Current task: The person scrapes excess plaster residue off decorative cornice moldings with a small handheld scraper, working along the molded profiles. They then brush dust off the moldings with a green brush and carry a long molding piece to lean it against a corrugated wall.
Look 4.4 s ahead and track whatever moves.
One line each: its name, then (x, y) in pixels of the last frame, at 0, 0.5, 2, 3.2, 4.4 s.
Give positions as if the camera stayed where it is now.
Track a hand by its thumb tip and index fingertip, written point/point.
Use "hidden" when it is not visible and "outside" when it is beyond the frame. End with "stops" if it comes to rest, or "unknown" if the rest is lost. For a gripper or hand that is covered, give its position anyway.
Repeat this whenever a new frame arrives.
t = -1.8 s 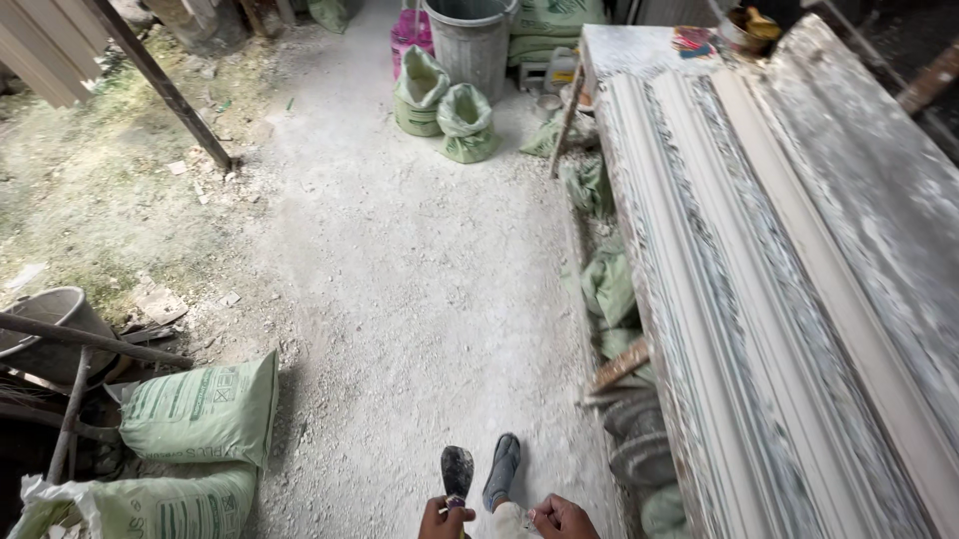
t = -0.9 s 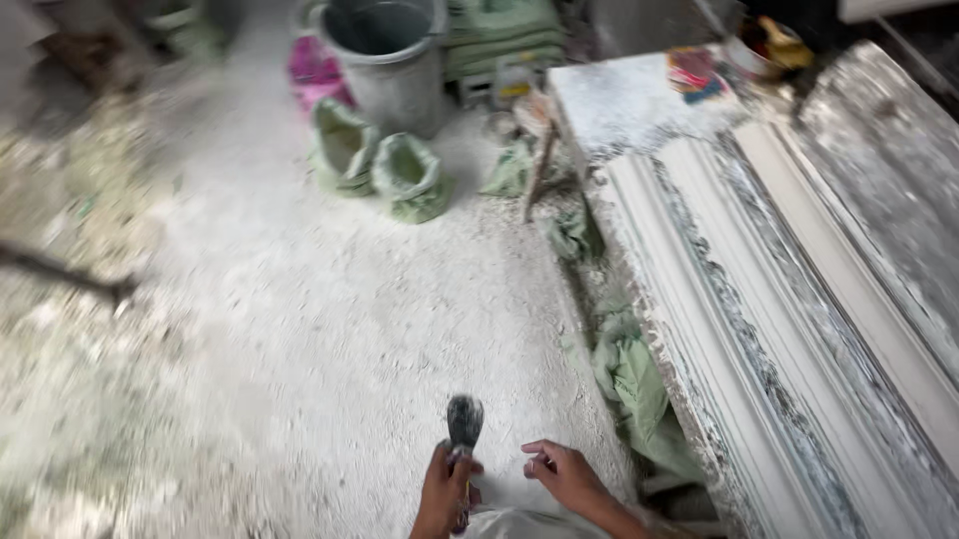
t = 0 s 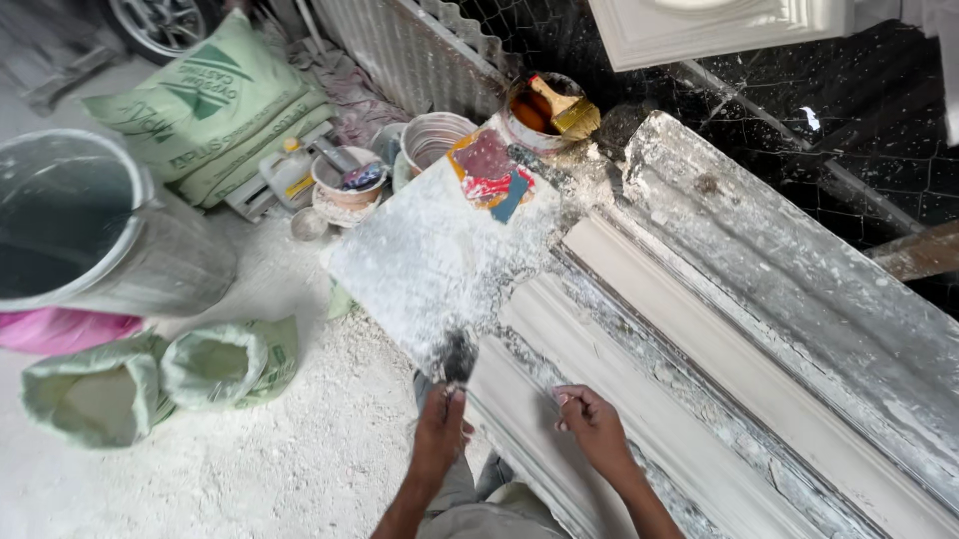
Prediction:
metal scraper with purple patterned handle: (454, 380) (499, 195) (509, 179) stops
green hand brush: hidden outside (562, 339) (636, 322) (623, 260)
left hand: (461, 397)/(463, 396) (496, 209)/(496, 198) (569, 322)/(566, 327) (596, 320)/(606, 308) (619, 277)/(597, 252)
right hand: (564, 400)/(554, 395) (595, 358)/(589, 354) (600, 340)/(595, 335) (724, 428)/(724, 420) (779, 508)/(799, 493)

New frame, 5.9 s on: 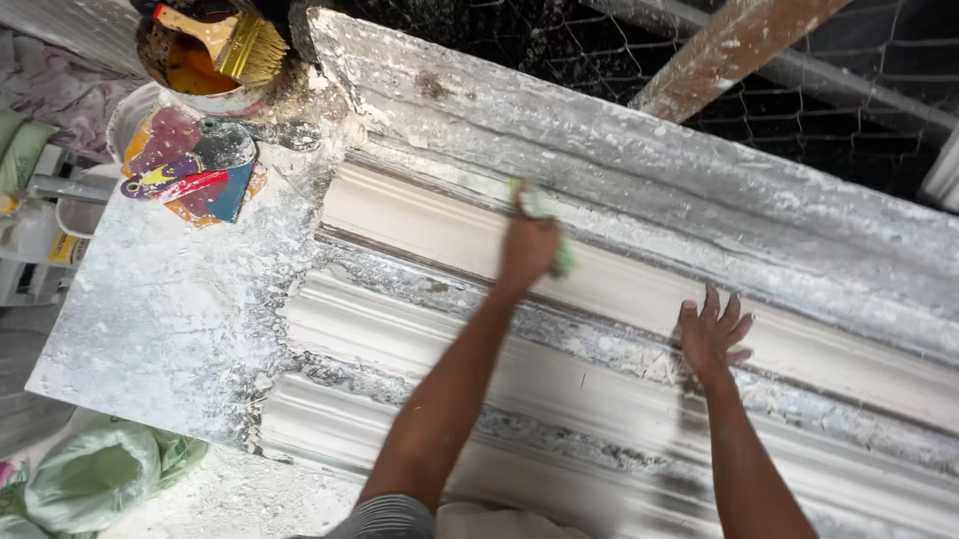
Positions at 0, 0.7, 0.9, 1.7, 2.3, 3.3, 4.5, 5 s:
green hand brush: (542, 225) (695, 273) (579, 246) (695, 265) (746, 321) (672, 357) (765, 357) (763, 348)
left hand: (551, 220)/(518, 182) (692, 253)/(668, 195) (574, 227)/(566, 176) (700, 274)/(675, 221) (729, 331)/(718, 284) (694, 364)/(670, 314) (780, 370)/(755, 341) (816, 356)/(769, 322)
right hand: (687, 304)/(711, 285) (700, 316)/(718, 282) (795, 352)/(807, 332) (832, 354)/(849, 326) (888, 394)/(901, 366) (850, 465)/(839, 438) (891, 498)/(894, 469) (924, 464)/(937, 439)

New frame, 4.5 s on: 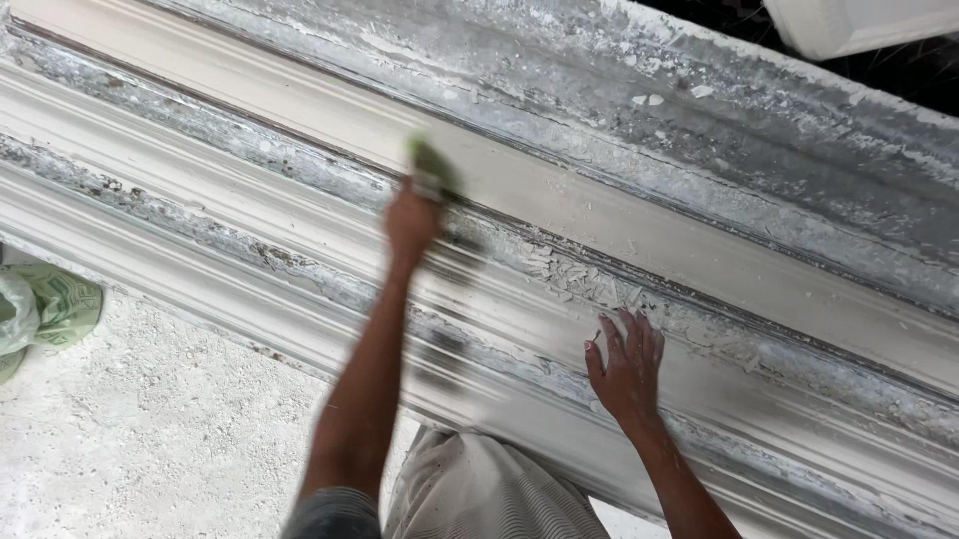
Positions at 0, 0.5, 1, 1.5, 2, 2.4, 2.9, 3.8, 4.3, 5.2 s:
green hand brush: (429, 169) (383, 137) (416, 114) (591, 185) (703, 227) (498, 139) (673, 186) (598, 236) (563, 247) (900, 341)
left hand: (447, 186)/(416, 150) (434, 146)/(411, 122) (433, 143)/(420, 113) (563, 194)/(567, 148) (693, 205)/(680, 160) (510, 118)/(481, 95) (673, 192)/(668, 136) (635, 259)/(594, 215) (612, 253)/(571, 222) (873, 344)/(888, 296)
right hand: (591, 346)/(604, 320) (637, 317)/(655, 292) (648, 322)/(665, 302) (710, 318)/(734, 299) (761, 271)/(795, 264) (752, 271)/(778, 262) (888, 329)/(919, 311) (859, 374)/(880, 352) (883, 383)/(889, 363) (915, 329)/outside

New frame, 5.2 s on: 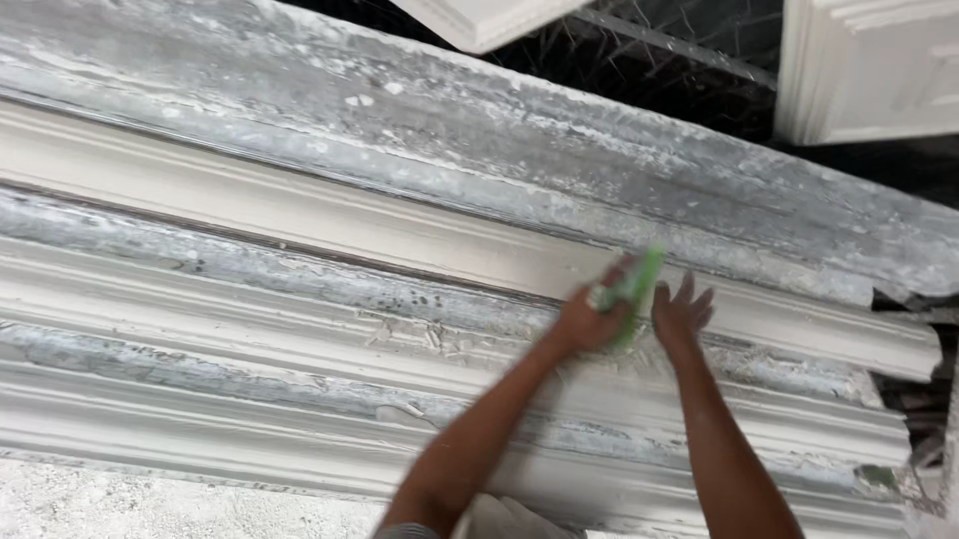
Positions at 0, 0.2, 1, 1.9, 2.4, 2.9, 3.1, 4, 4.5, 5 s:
green hand brush: (629, 292) (391, 172) (422, 187) (673, 283) (480, 267) (648, 302) (396, 256) (784, 355) (697, 335) (822, 310)
left hand: (612, 299)/(615, 255) (379, 197)/(370, 149) (462, 172)/(423, 149) (676, 290)/(646, 254) (498, 263)/(473, 228) (627, 305)/(616, 261) (443, 245)/(407, 211) (783, 366)/(781, 336) (733, 341)/(692, 309) (793, 322)/(786, 281)
right hand: (661, 279)/(699, 267) (686, 285)/(724, 271) (753, 309)/(773, 292) (745, 311)/(760, 290) (839, 405)/(851, 376) (807, 374)/(811, 354) (833, 398)/(823, 380) (871, 388)/(868, 370) (916, 410)/(878, 407) (918, 388)/(896, 380)

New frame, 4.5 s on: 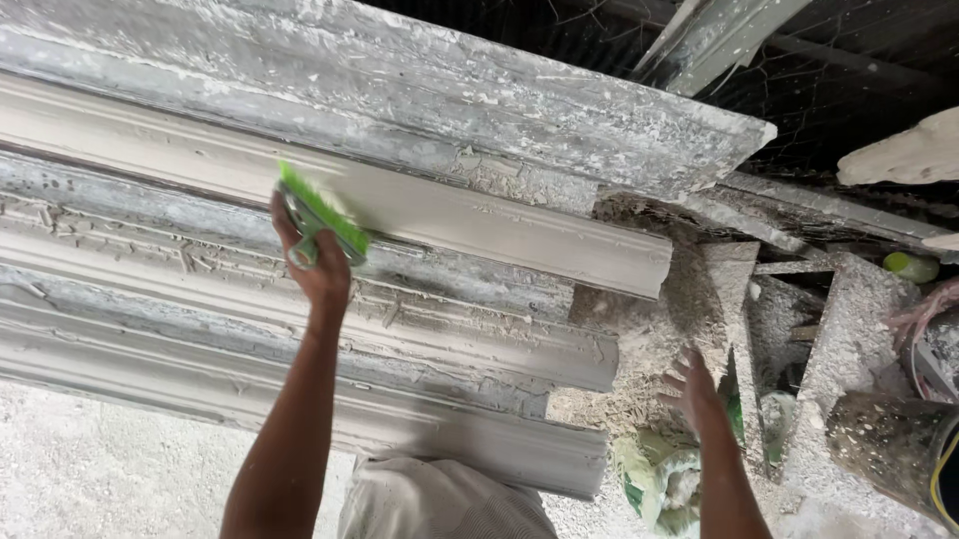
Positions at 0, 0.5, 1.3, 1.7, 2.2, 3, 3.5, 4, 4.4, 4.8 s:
green hand brush: (318, 220) (488, 202) (299, 120) (600, 229) (352, 141) (592, 225) (379, 195) (389, 214) (574, 217) (540, 208)
left hand: (363, 228)/(327, 196) (448, 213)/(445, 168) (295, 120)/(257, 93) (591, 208)/(566, 180) (363, 142)/(321, 119) (583, 222)/(570, 189) (376, 200)/(336, 173) (369, 216)/(333, 191) (569, 203)/(543, 167) (524, 208)/(505, 169)
right hand: (696, 343)/(680, 345) (705, 319)/(701, 316) (674, 229)/(682, 229) (694, 234)/(696, 239) (708, 281)/(709, 277) (671, 251)/(691, 257) (548, 225)/(549, 208) (503, 202)/(507, 186) (643, 216)/(653, 209) (712, 303)/(705, 308)

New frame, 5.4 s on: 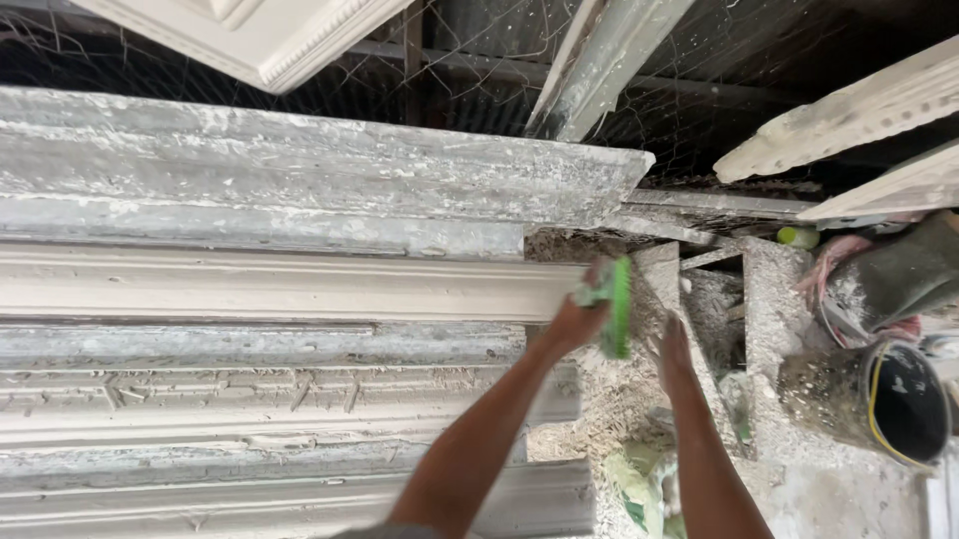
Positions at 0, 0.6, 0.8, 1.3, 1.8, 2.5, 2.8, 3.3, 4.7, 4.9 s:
green hand brush: (610, 302) (626, 303) (604, 307) (368, 475) outside outside outside outside hidden hidden
left hand: (611, 295)/(595, 246) (630, 321)/(626, 283) (590, 327)/(584, 285) (331, 475)/(335, 456) outside outside outside outside outside outside
right hand: (664, 307)/(660, 304) (635, 309)/(622, 307) (662, 316)/(661, 312) (412, 390)/(380, 410) (144, 533)/outside outside outside outside outside outside

